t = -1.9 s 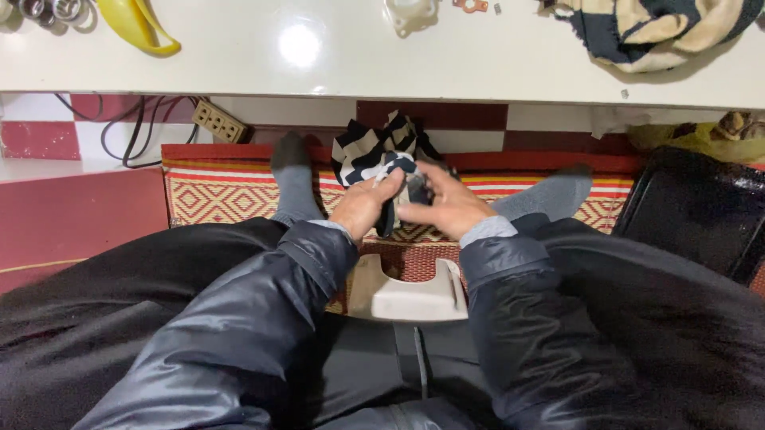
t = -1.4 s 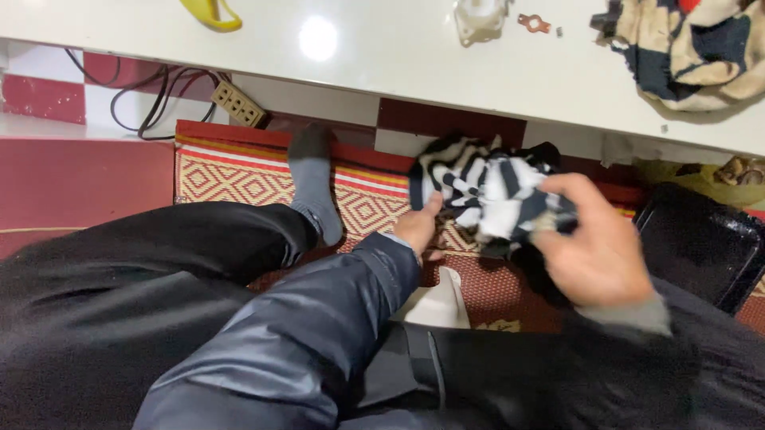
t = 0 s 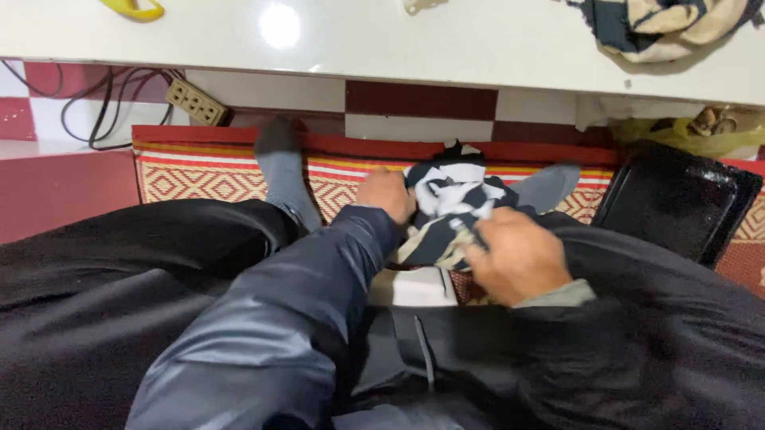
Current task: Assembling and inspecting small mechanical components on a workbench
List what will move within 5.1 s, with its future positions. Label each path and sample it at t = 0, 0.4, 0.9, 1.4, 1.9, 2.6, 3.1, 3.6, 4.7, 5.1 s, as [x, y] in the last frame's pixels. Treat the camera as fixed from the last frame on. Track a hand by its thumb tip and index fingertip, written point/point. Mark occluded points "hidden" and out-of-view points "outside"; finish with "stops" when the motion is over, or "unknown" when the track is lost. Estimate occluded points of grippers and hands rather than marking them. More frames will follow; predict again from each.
black-and-white striped rag: [454, 195] [434, 206] [432, 205] [431, 200] [436, 193] [445, 185] [446, 177] hidden [402, 150] [402, 150]
beige-and-black striped cloth: [433, 244] [412, 277] [407, 281] [403, 269] [408, 256] [412, 227] [421, 222] [447, 168] [597, 217] [680, 53]
red patterned woven mat: [337, 189] [371, 181] [374, 202] [371, 201] [382, 184] [395, 214] stops
left hand: [411, 191]/[399, 184] [366, 158]/[365, 155] [374, 179]/[372, 176] [376, 179]/[374, 177] [397, 150]/[393, 140] [406, 159]/[397, 149] [407, 146]/[392, 138] [443, 149]/[419, 161] [384, 138]/[345, 135] unknown
right hand: [468, 247]/[479, 236] [439, 284]/[451, 274] [422, 283]/[436, 276] [419, 270]/[435, 270] [420, 256]/[436, 253] [425, 239]/[437, 238] [434, 229]/[445, 222] [474, 162]/[477, 153] outside unknown

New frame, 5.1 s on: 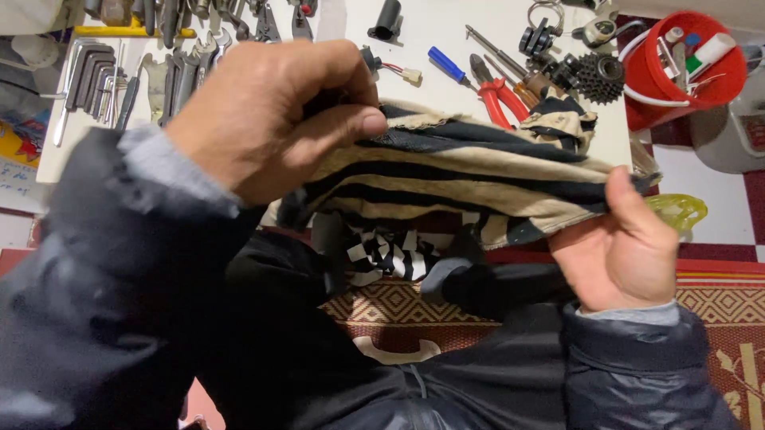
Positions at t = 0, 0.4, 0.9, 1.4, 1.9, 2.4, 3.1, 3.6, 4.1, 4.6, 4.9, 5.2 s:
beige-and-black striped cloth: [460, 170] [476, 176] [483, 154] [493, 175] [439, 189] [432, 182] [430, 186] [422, 176] [411, 172] [401, 175] [402, 168] [417, 149]
left hand: [378, 118]/[359, 109] [378, 164]/[371, 147] [383, 133]/[381, 118] [385, 191]/[394, 172] [372, 192]/[369, 191] [368, 161]/[372, 162] [368, 208]/[353, 194] [362, 166]/[347, 161] [368, 234]/[358, 220] [375, 199]/[362, 205] [385, 206]/[377, 202] [393, 142]/[381, 144]
right hand: [614, 169]/[573, 135] [577, 157]/[559, 134] [610, 158]/[575, 152] [592, 167]/[582, 148] [514, 195]/[515, 184] [502, 200]/[495, 193] [526, 185]/[526, 179] [523, 181]/[528, 170] [515, 195]/[523, 172] [474, 160]/[473, 162] [449, 150]/[465, 149] [436, 126]/[441, 117]

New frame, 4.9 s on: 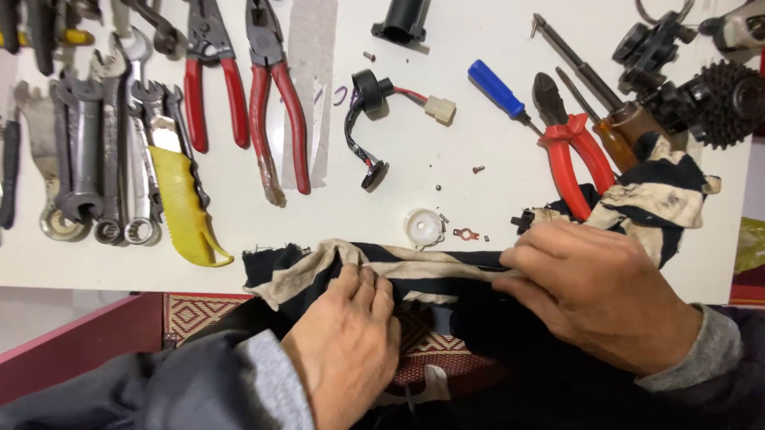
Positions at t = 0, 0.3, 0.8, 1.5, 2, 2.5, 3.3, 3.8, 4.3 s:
beige-and-black striped cloth: [418, 275] [445, 285] stops
small black plastic rotor piece: [522, 221] [522, 221] [522, 221] [522, 221] [522, 221] [525, 229] [537, 174] [528, 170] [534, 167]
left hand: [391, 330]/[381, 306] [408, 297]/[389, 294] [413, 217]/[418, 214] [360, 138]/[364, 111] [275, 111]/[287, 90] [386, 164]/[390, 117] [521, 185]/[500, 194] [523, 162]/[506, 189] [532, 157]/[518, 194]
right hand: [493, 276]/[517, 275] [478, 257]/[486, 233] [521, 207]/[520, 203] [485, 230]/[487, 220] [551, 182]/[545, 170] [523, 248]/[514, 218] [560, 212]/[538, 157] [558, 193]/[519, 179] [562, 189]/[520, 178]

